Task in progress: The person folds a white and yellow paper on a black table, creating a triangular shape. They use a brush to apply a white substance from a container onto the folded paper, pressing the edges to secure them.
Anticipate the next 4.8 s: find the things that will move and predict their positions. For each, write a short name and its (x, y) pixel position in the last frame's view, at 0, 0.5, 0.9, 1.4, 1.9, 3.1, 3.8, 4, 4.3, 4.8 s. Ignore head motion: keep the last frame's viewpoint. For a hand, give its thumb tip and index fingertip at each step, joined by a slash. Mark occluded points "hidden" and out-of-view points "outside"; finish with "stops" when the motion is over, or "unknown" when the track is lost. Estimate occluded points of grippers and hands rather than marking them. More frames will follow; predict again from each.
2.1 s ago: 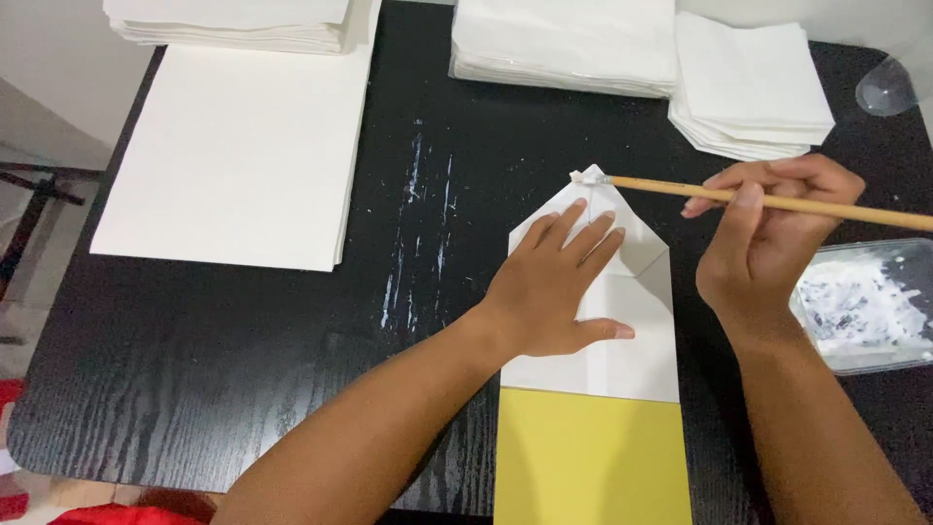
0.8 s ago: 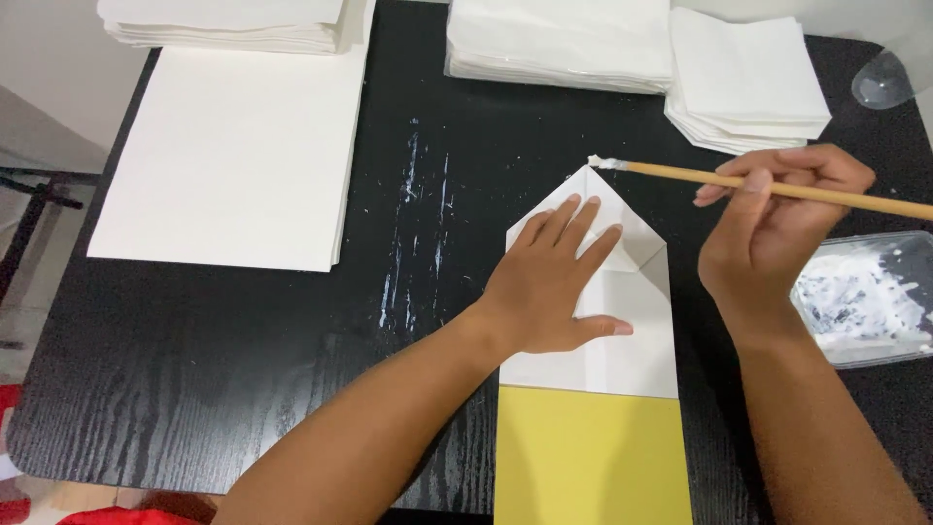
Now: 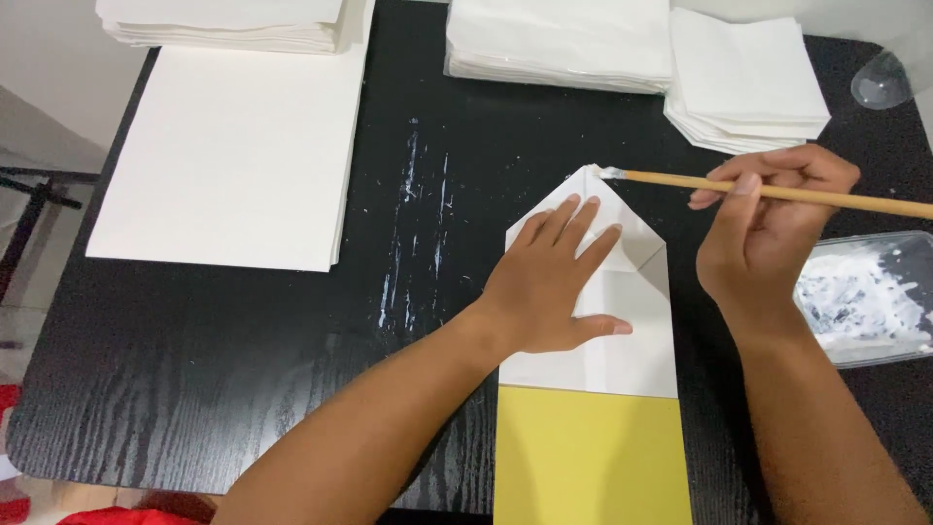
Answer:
wooden glue brush: (773, 191) (787, 200) (793, 199) (800, 205) (745, 192) outside outside (905, 208) stops
clear plastic glue container: (869, 299) (869, 299) (869, 299) (869, 299) (869, 299) (869, 299) (869, 299) (867, 300) (862, 291) (872, 242)
left hand: (630, 327)/(618, 229) (629, 327)/(616, 229) (628, 327)/(616, 229) (628, 327)/(617, 229) (628, 327)/(616, 229) (637, 323)/(634, 228) (634, 323)/(634, 229) (634, 320)/(632, 229) (632, 307)/(631, 228) (592, 262)/(593, 249)
right hand: (758, 173)/(776, 165) (777, 175)/(795, 170) (785, 174)/(802, 168) (792, 182)/(799, 177) (721, 174)/(738, 168) outside outside outside/(924, 281) (931, 286)/(905, 273) unknown

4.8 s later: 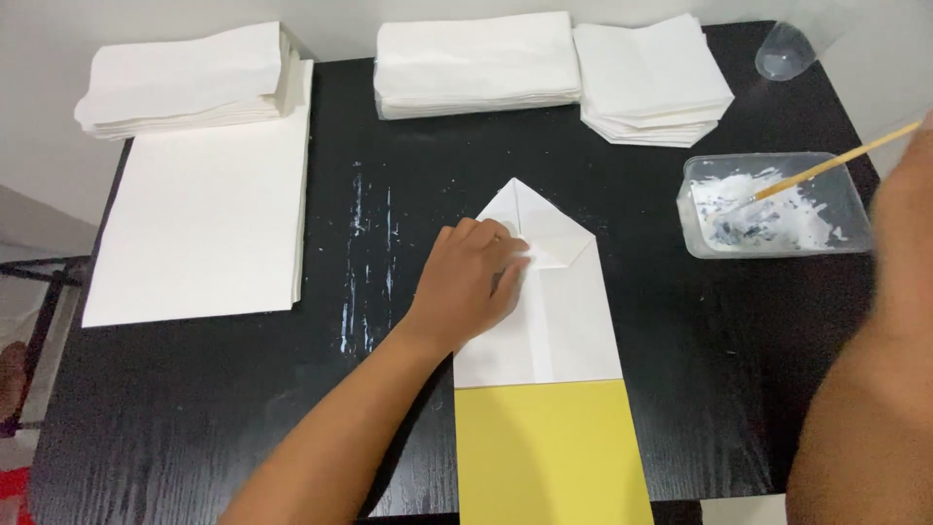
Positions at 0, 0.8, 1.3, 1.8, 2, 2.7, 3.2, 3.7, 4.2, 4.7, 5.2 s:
white folded paper bag: (534, 292) (542, 305) (540, 312) (538, 318) stops
yellow cardboard template: (550, 455) (564, 465) (562, 469) (561, 466) (561, 466) (562, 468) (563, 467) (561, 470) stops
left hand: (521, 264)/(524, 252) (511, 269)/(473, 220) (523, 263)/(513, 215) (519, 260)/(521, 218) (519, 272)/(522, 228) (513, 264)/(501, 199) (518, 266)/(509, 204) (479, 226)/(490, 197) (509, 253)/(496, 202) (522, 275)/(505, 197) (489, 231)/(501, 204)

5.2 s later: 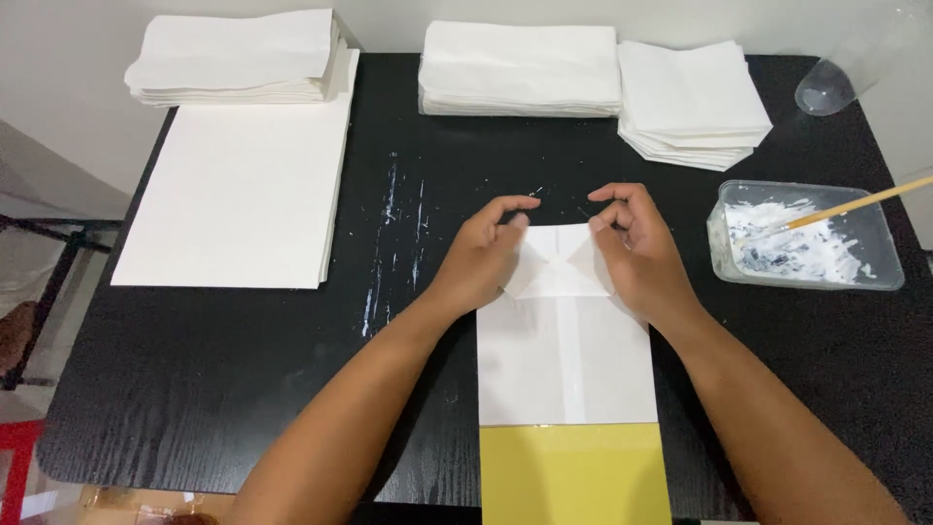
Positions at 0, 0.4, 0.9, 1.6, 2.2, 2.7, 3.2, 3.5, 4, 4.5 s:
white folded paper bag: (563, 325) (561, 325) (561, 324) (560, 325) (561, 327) (563, 327) (561, 327) (562, 326) (573, 342) (575, 359)
yellow cardboard template: (571, 475) (569, 476) (569, 476) (568, 478) (570, 477) (570, 480) (569, 479) (568, 478) (573, 487) (570, 495)
left hand: (526, 231)/(539, 206) (538, 247)/(541, 204) (519, 224)/(534, 205) (552, 280)/(543, 197) (517, 228)/(540, 210) (510, 230)/(535, 208) (512, 215)/(534, 203) (524, 232)/(537, 215) (549, 275)/(557, 233) (561, 271)/(558, 244)
right hand: (597, 225)/(597, 198) (595, 229)/(594, 199) (585, 231)/(597, 195) (567, 255)/(589, 198) (580, 237)/(589, 200) (603, 233)/(590, 207) (564, 318)/(562, 257) (572, 294)/(564, 261) (586, 268)/(583, 262) (587, 283)/(581, 282)

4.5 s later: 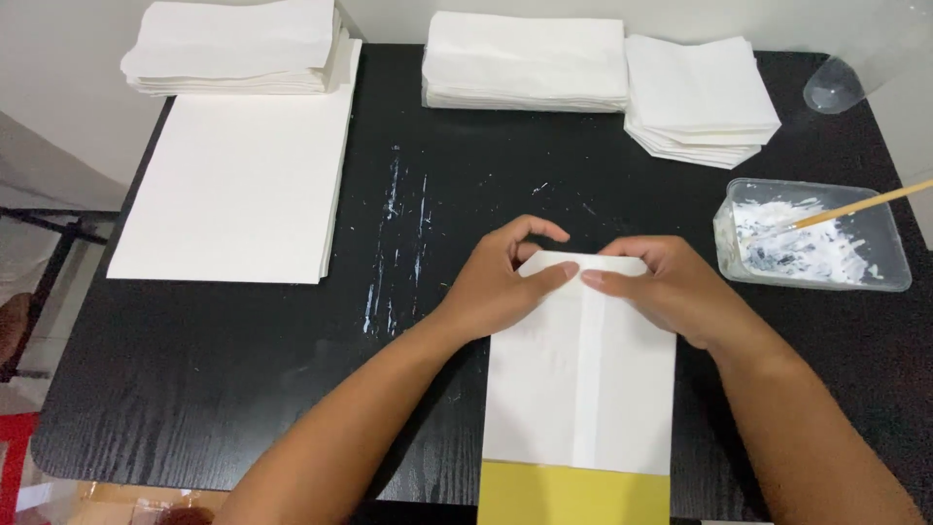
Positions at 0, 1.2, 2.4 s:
white folded paper bag: (580, 360) (675, 160) (789, 132)
yellow cardboard template: (574, 497) (424, 168) (369, 149)
left hand: (568, 271)/(565, 243) (393, 171)/(388, 141) (324, 155)/(313, 117)
right hand: (594, 283)/(588, 281) (799, 173)/(803, 185) (896, 190)/outside

